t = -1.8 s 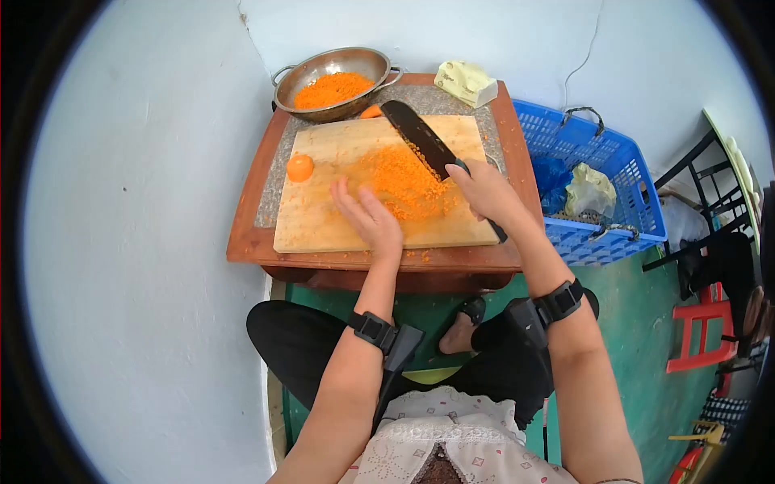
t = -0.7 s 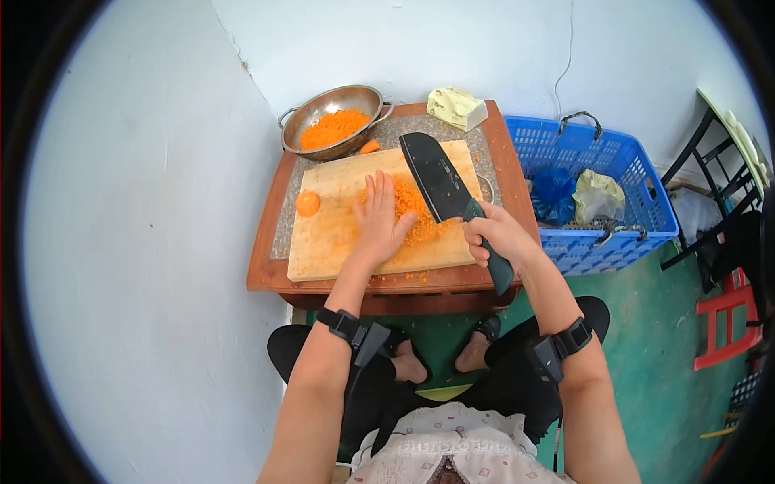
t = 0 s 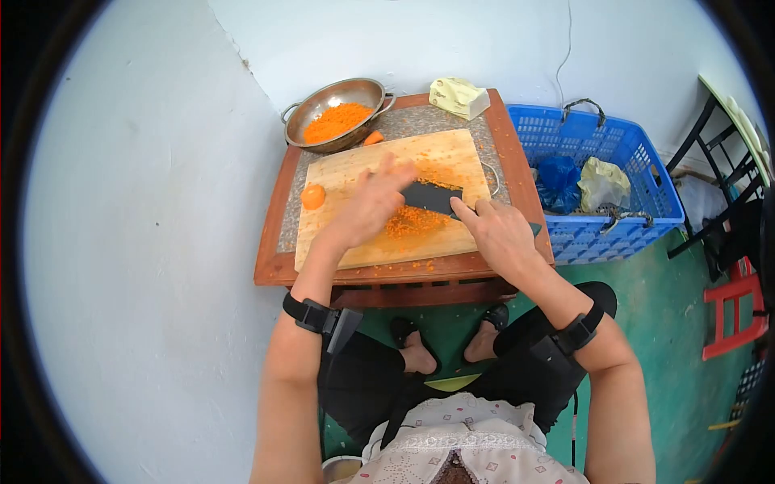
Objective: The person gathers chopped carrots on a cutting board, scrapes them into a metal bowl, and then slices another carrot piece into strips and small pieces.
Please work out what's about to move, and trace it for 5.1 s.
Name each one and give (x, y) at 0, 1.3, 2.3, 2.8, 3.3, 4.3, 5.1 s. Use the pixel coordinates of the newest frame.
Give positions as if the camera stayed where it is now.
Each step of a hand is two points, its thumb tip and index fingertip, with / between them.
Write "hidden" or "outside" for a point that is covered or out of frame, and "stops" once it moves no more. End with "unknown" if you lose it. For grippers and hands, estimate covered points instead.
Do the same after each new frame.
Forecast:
black kitchen knife: (442, 201) (482, 175) (446, 158) (471, 165) (443, 198) (402, 219) (370, 94)
pile of finely chopped carrot: (414, 212) (414, 212) (414, 212) (414, 212) (402, 207) (389, 189) (333, 102)
left hand: (399, 193)/(414, 171) (355, 218)/(343, 199) (355, 192)/(343, 192) (363, 180)/(350, 178) (370, 181)/(372, 173) (401, 176)/(388, 168) (320, 98)/(320, 103)
right hand: (477, 223)/(463, 203) (502, 204)/(502, 199) (466, 180)/(467, 175) (491, 188)/(494, 183) (459, 224)/(465, 221) (396, 239)/(402, 243) (373, 104)/(378, 108)

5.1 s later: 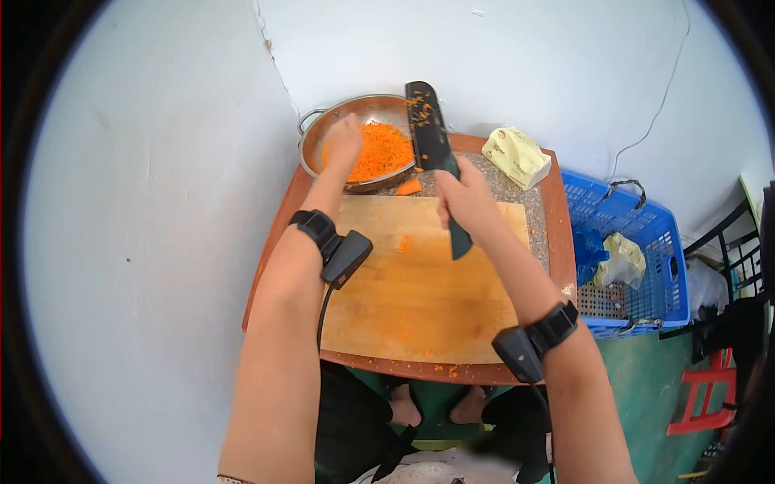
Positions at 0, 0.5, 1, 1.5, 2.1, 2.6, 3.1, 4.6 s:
black kitchen knife: (435, 151) (545, 272) (476, 272) (451, 312) (495, 360) (400, 336) (405, 157) (429, 144)
left hand: (354, 118)/(352, 123) (361, 212)/(369, 214) (388, 250)/(381, 233) (343, 288)/(340, 269) (343, 287)/(328, 273) (398, 288)/(389, 263) (389, 79)/(377, 44) (393, 158)/(386, 121)
right hand: (436, 168)/(441, 175) (556, 287)/(550, 297) (490, 283)/(488, 293) (479, 320)/(491, 321) (496, 383)/(496, 387) (390, 353)/(400, 355) (393, 186)/(400, 183) (427, 167)/(431, 163)

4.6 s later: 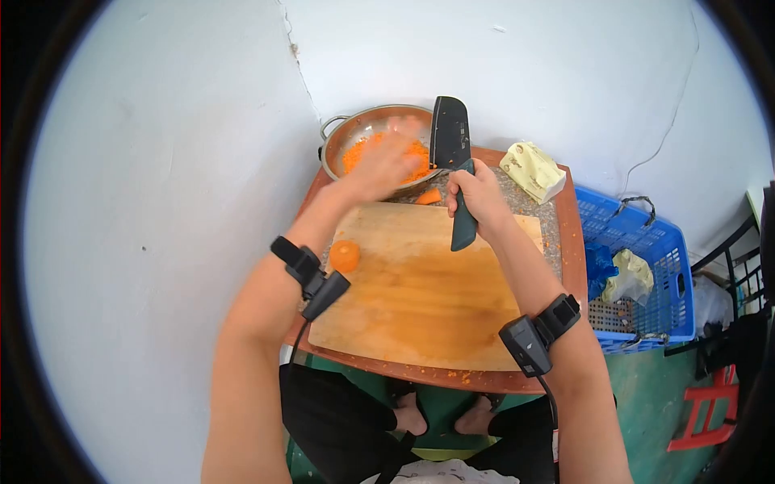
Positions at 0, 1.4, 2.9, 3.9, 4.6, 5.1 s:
black kitchen knife: (453, 155) (492, 299) (495, 296) (498, 278) (499, 273) (492, 284)
thick carrot chunk: (345, 255) (345, 255) (443, 299) (451, 301) (476, 284) (464, 295)
left hand: (417, 166)/(411, 130) (356, 232)/(344, 223) (453, 295)/(444, 285) (467, 311)/(444, 296) (489, 298)/(472, 285) (475, 303)/(460, 294)
right hand: (451, 176)/(455, 173) (487, 326)/(489, 322) (489, 321)/(490, 318) (506, 302)/(503, 304) (501, 285)/(501, 293) (477, 306)/(493, 266)

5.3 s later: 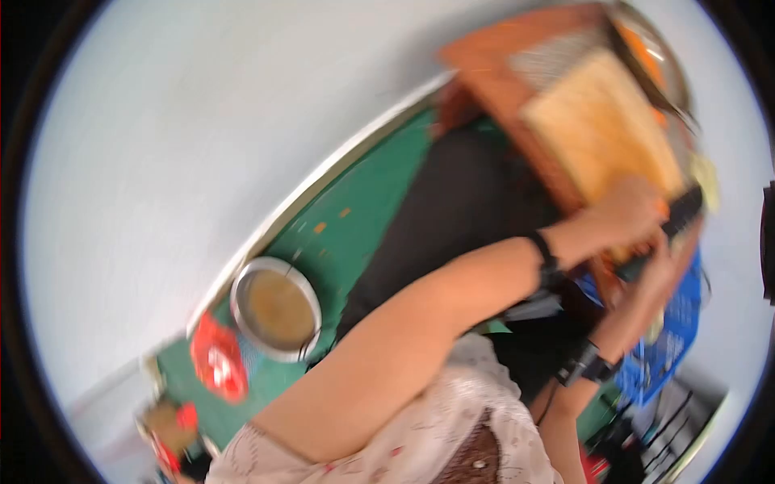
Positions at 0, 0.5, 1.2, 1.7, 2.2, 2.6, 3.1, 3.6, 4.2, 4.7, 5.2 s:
black kitchen knife: (672, 223) (677, 230) (678, 231) (677, 230) (696, 257) (676, 253) (665, 243) (667, 244) (662, 248) (666, 263) (662, 249)
thick carrot chunk: (660, 208) (645, 207) (645, 216) (649, 228) (654, 233) (649, 232) (653, 234) (650, 231) (641, 225) (640, 234) (645, 230)
left hand: (659, 219)/(650, 214) (643, 215)/(652, 191) (648, 214)/(654, 197) (653, 228)/(661, 211) (639, 238)/(675, 216) (642, 233)/(660, 215) (648, 248)/(656, 220) (645, 245)/(654, 215) (641, 233)/(651, 214) (640, 233)/(651, 230) (640, 232)/(652, 227)
right hand: (656, 228)/(683, 215) (661, 243)/(660, 238) (662, 242)/(661, 237) (665, 243)/(661, 236) (684, 271)/(679, 270) (668, 273)/(663, 265) (653, 265)/(651, 264) (654, 266)/(651, 270) (651, 278)/(656, 276) (651, 308)/(657, 306) (651, 291)/(657, 287)

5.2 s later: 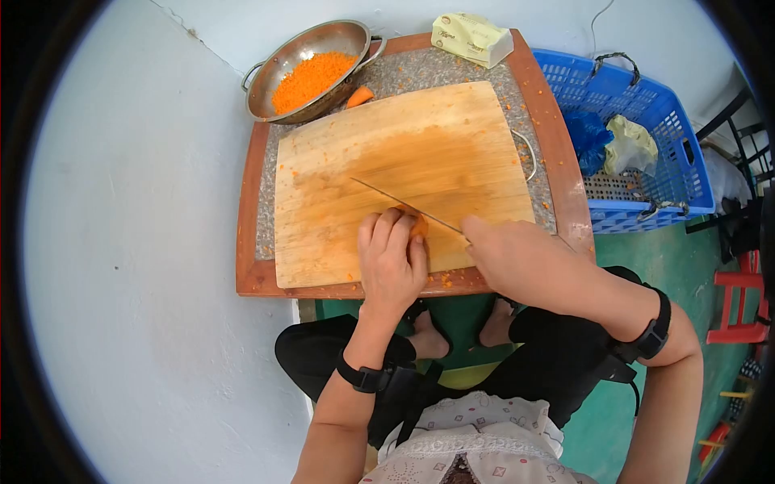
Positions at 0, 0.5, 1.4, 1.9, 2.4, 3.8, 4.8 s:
black kitchen knife: (436, 219) (436, 231) (428, 217) (446, 235) (403, 217) (405, 212) (487, 203)
thick carrot chunk: (414, 225) (409, 234) (411, 229) (411, 230) (412, 238) (417, 231) (400, 237)
left hand: (412, 236)/(411, 218) (411, 238)/(412, 221) (413, 239)/(409, 223) (413, 239)/(410, 222) (410, 242)/(409, 223) (416, 238)/(411, 222) (405, 230)/(387, 210)
right hand: (483, 256)/(486, 241) (493, 280)/(493, 265) (466, 246)/(470, 236) (505, 281)/(505, 264) (435, 244)/(440, 232) (445, 242)/(446, 232) (497, 231)/(507, 234)

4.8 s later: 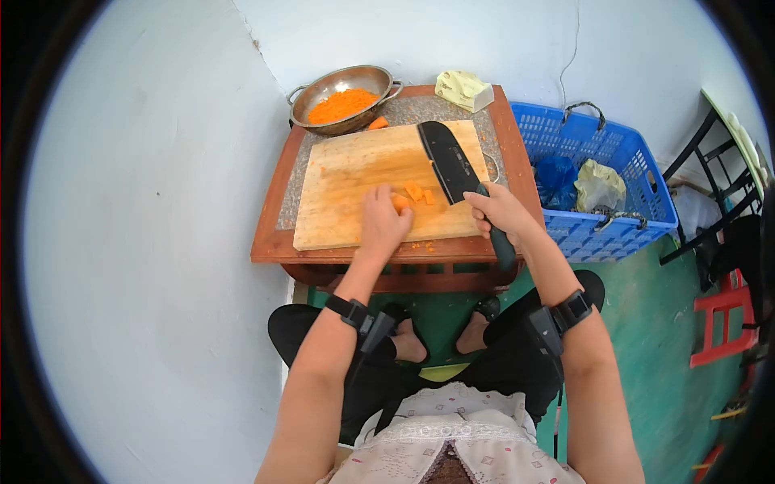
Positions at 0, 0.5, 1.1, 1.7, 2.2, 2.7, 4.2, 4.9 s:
black kitchen knife: (458, 179) (446, 173) (445, 173) (445, 173) (416, 203) (424, 208) (412, 207) (413, 197)
thick carrot chunk: (400, 202) (328, 182) stops
carrot slices: (414, 192) (414, 192) (395, 191) (398, 210) (405, 204) hidden (403, 201) (404, 200)
left hand: (402, 207)/(392, 190) (336, 183)/(328, 168) (391, 194)/(396, 185) (398, 221)/(396, 211) (404, 210)/(401, 205) stops
right hand: (465, 197)/(472, 202) (449, 188)/(453, 192) (448, 189)/(453, 192) (447, 192)/(451, 193) (437, 223)/(444, 217) (455, 229)/(457, 227) (442, 227)/(443, 222) (428, 212)/(435, 205)

